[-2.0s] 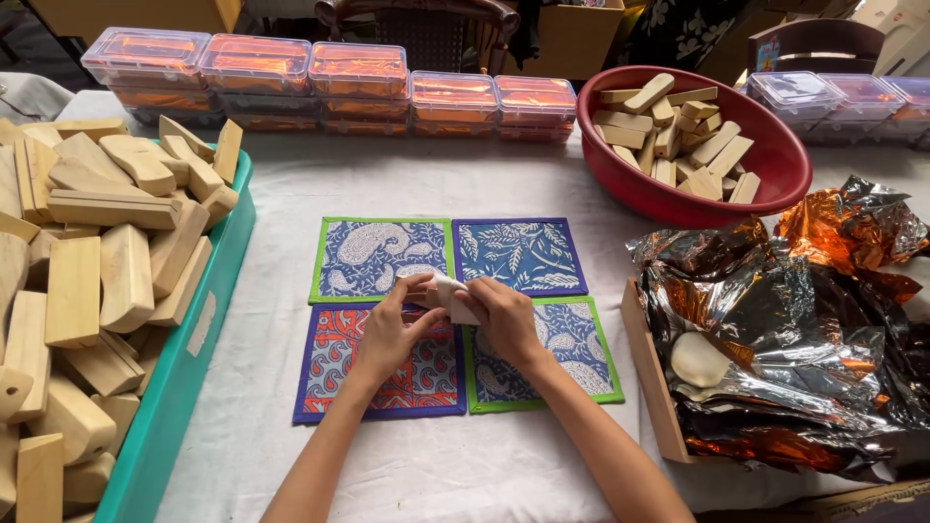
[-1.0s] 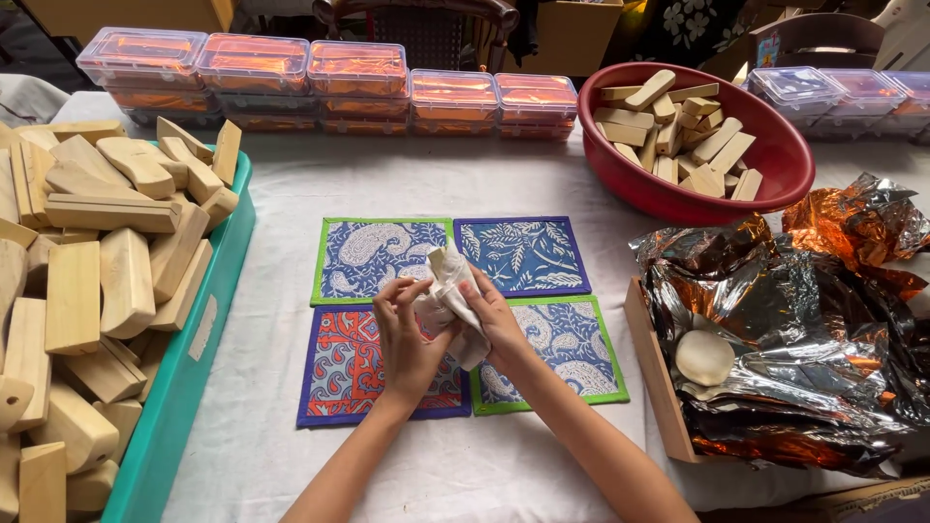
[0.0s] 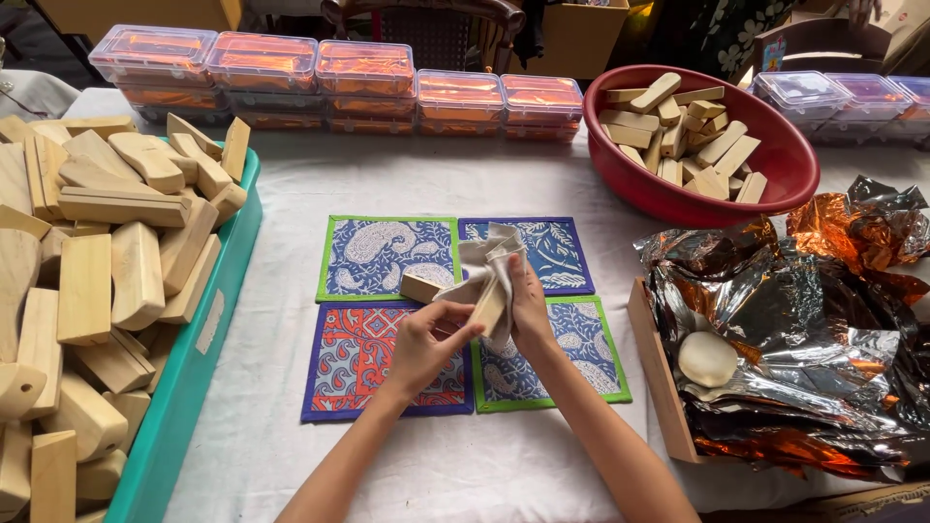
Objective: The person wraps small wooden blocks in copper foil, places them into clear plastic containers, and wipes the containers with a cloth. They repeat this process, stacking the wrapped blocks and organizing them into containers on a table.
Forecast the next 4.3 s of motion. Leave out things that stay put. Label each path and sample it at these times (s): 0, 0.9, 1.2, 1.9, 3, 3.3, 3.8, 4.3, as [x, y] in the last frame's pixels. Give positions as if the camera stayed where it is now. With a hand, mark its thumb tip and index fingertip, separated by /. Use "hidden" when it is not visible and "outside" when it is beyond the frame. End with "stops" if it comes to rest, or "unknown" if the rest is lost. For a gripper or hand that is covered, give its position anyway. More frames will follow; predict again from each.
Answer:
white wiping cloth: [487, 270] [495, 281] [496, 268] [494, 282] [489, 281] [501, 273] [480, 261] [454, 286]
small slotted wooden block: [488, 307] [473, 294] [493, 319] [452, 297] [454, 285] [423, 320] stops
small slotted wooden block: [421, 288] [421, 288] [421, 288] [421, 288] [434, 300] [393, 269] [492, 319] [425, 292]
left hand: [479, 325]/[469, 311] [459, 306]/[460, 283] [503, 358]/[502, 332] [456, 304]/[447, 265] [428, 306]/[423, 284] [390, 278]/[383, 265] [488, 346]/[488, 319] [465, 312]/[413, 248]
right hand: [515, 257]/[496, 250] [501, 265]/[488, 283] [533, 253]/[507, 261] [497, 267]/[483, 273] [498, 266]/[483, 269] [520, 257]/[502, 265] [511, 256]/[498, 245] [468, 286]/[456, 279]

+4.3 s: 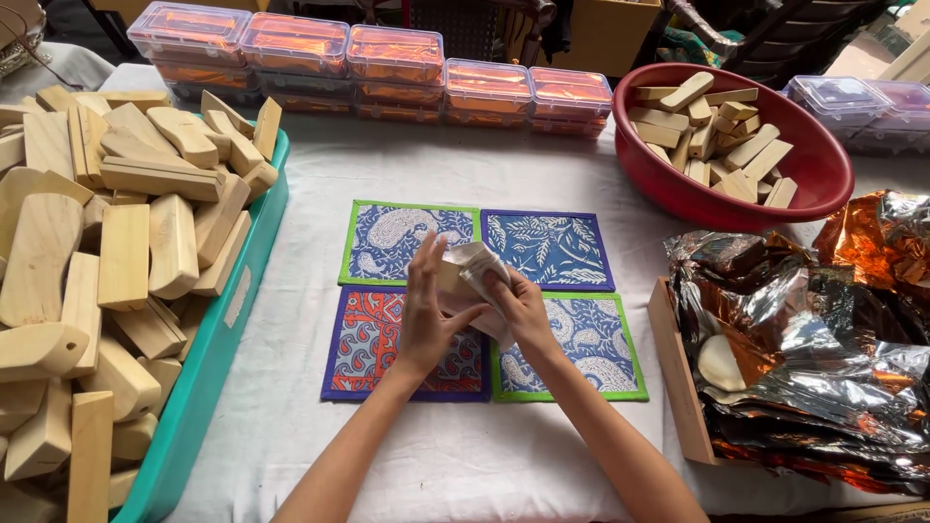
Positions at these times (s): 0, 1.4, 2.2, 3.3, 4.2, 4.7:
white wiping cloth: [477, 279] [508, 268] [519, 251] [468, 293] [492, 305] [543, 258]
small slotted wooden block: [455, 282] [501, 296] [514, 292] [406, 235] [479, 303] [509, 307]
left hand: [488, 305]/[442, 238] [494, 308]/[481, 271] [506, 324]/[488, 281] [392, 255]/[393, 253] [493, 317]/[482, 275] [497, 324]/[493, 294]
right hand: [491, 279]/[479, 271] [524, 259]/[511, 268] [550, 251]/[530, 245] [488, 284]/[473, 280] [502, 276]/[487, 276] [564, 245]/[570, 240]

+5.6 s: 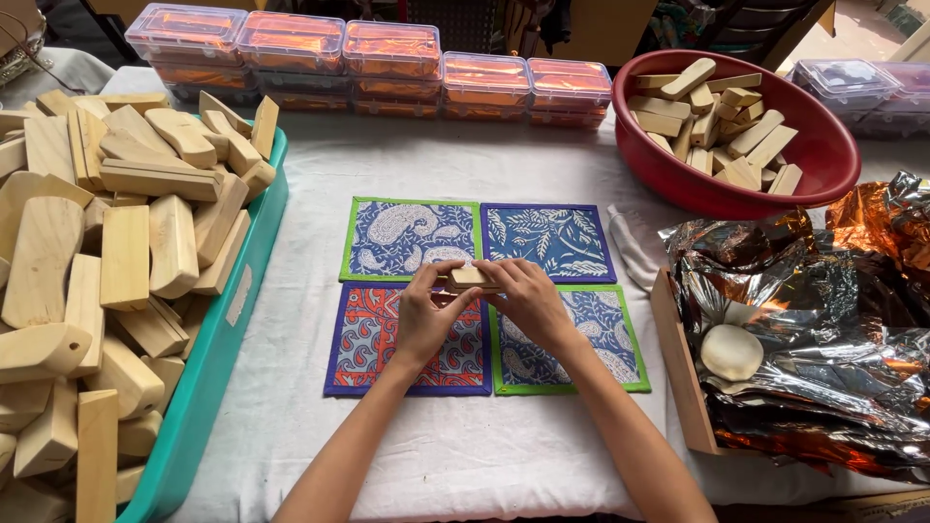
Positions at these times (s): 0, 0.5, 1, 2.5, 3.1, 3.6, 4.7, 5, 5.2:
small slotted wooden block: [480, 288] [538, 263] [512, 277] [501, 297] stops
small slotted wooden block: [469, 275] [474, 275] [494, 271] [498, 285] stops
left hand: [479, 293]/[463, 267] [469, 292]/[459, 270] [491, 296]/[481, 265] [474, 307]/[475, 275] [469, 311]/[472, 277] stops
right hand: [481, 298]/[479, 256] [525, 266]/[529, 247] [508, 284]/[506, 261] [518, 310]/[515, 280] [517, 314]/[515, 283] [518, 314]/[515, 280] [519, 317]/[518, 284] stops

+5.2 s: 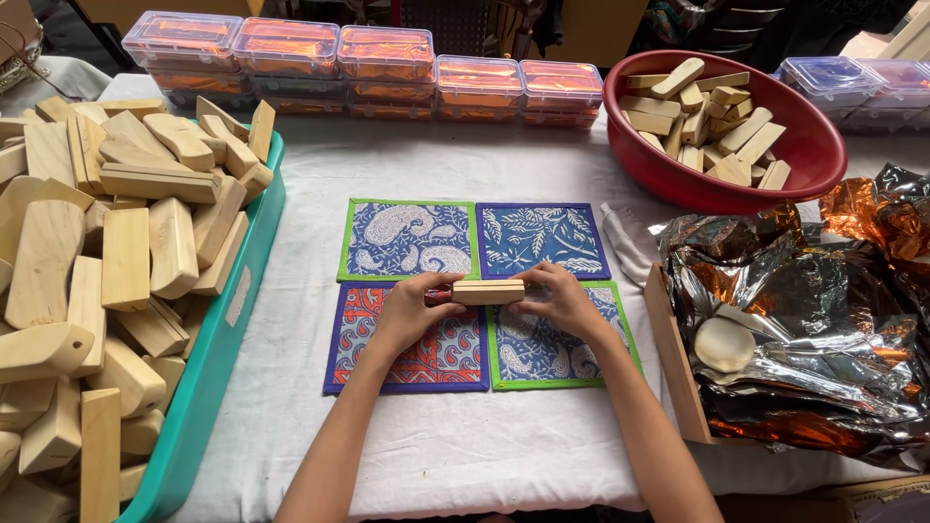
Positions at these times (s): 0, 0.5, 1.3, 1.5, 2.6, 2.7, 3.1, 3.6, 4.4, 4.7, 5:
copper and silver foil sheet: hidden hidden hidden hidden [750, 269] [757, 262] [763, 254] [492, 176] [468, 216] [464, 257] [472, 243]
left hand: [461, 312]/[464, 276] [467, 297]/[460, 267] [468, 293]/[463, 272] [468, 295]/[463, 274] [702, 278]/[705, 269] [716, 275]/[726, 262] [704, 266]/[703, 261] [531, 219]/[513, 222] [409, 240]/[438, 250] [409, 243]/[391, 220] [465, 275]/[473, 239]
right hand: [511, 313]/[510, 284] [573, 253]/[592, 215] [718, 317]/[730, 300] [738, 297]/[753, 290] [712, 361]/[722, 306] [709, 361]/[726, 306] [720, 363]/[737, 302] [716, 347]/[731, 290] [505, 251]/[504, 240] [506, 279]/[493, 262] [511, 281]/[503, 265]

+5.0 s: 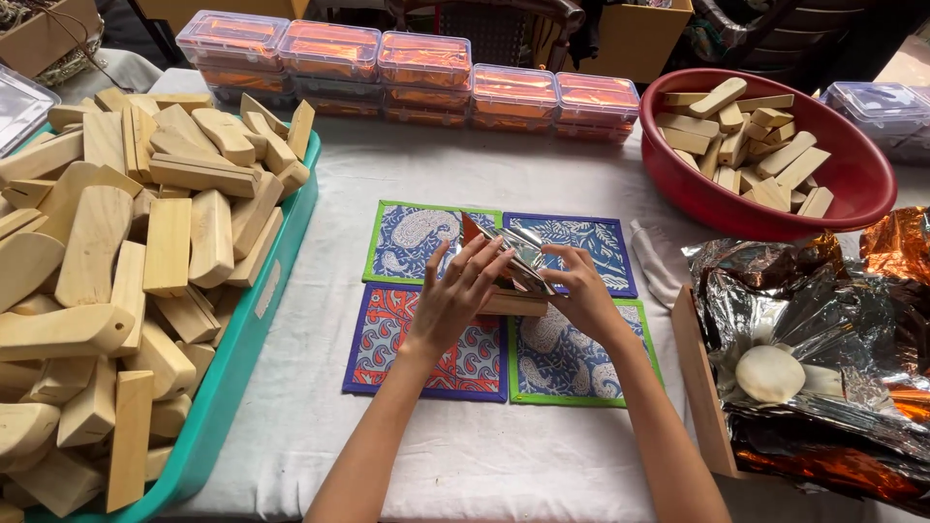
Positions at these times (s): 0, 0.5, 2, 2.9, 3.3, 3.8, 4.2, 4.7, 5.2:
small slotted wooden block: [513, 307] [513, 307] [512, 307] [524, 272] [481, 324] [499, 300] [519, 294] [515, 308] [512, 312]
small slotted wooden block: [511, 296] [511, 296] [514, 296] [531, 259] [482, 309] [501, 288] [521, 282] [515, 296] [512, 300]
copper and silver foil sheet: [507, 257] [502, 256] [515, 217] [490, 284] [469, 266] [496, 263] [509, 247] [512, 261] [512, 261]
left hand: [498, 289]/[510, 254] [483, 283]/[504, 259] [484, 273]/[489, 257] [545, 348]/[545, 337] [564, 372]/[551, 319] [566, 380]/[550, 330] [552, 329]/[540, 324] [492, 321]/[498, 285] [493, 320]/[497, 267]
right hand: [543, 298]/[536, 281] [532, 307]/[534, 280] [525, 330]/[532, 272] [540, 293]/[538, 255] [502, 339]/[485, 299] [515, 317]/[507, 283] [531, 307]/[525, 277] [528, 323]/[522, 295] [532, 326]/[529, 297]

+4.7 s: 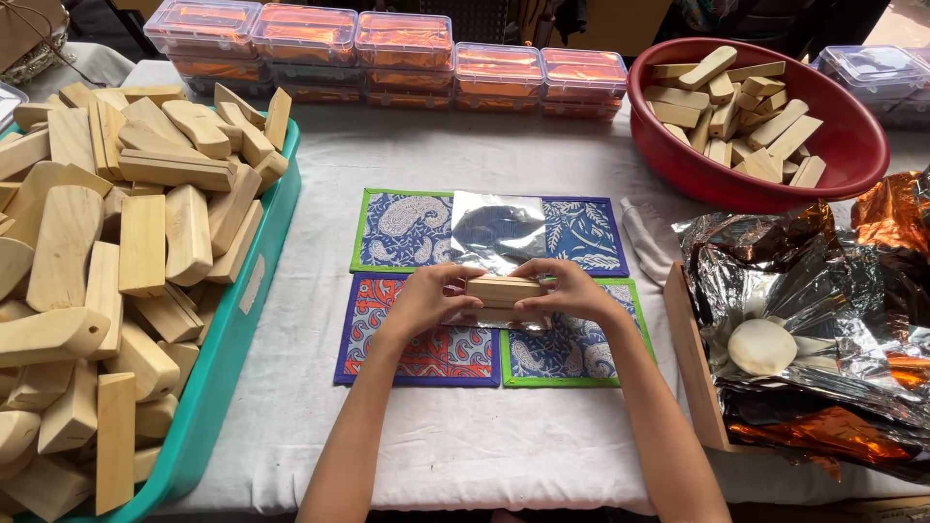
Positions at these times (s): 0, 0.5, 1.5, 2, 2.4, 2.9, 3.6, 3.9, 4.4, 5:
copper and silver foil sheet: [498, 244] [498, 244] [499, 246] [499, 248] [490, 257] [492, 255] [496, 262] [493, 261] [489, 266] [492, 271]
left hand: [480, 308]/[485, 271] [480, 307]/[484, 253] [501, 324]/[496, 315] [491, 315]/[496, 275] [489, 305]/[485, 285] [501, 307]/[500, 285] [498, 291]/[499, 277] [495, 288]/[500, 277] [495, 293]/[484, 267] [493, 310]/[482, 276]
right hand: [517, 309]/[510, 280] [521, 311]/[517, 282] [518, 319]/[513, 278] [523, 322]/[509, 277] [522, 301]/[525, 286] [521, 294]/[520, 286] [523, 281]/[522, 274] [513, 308]/[512, 281] stops

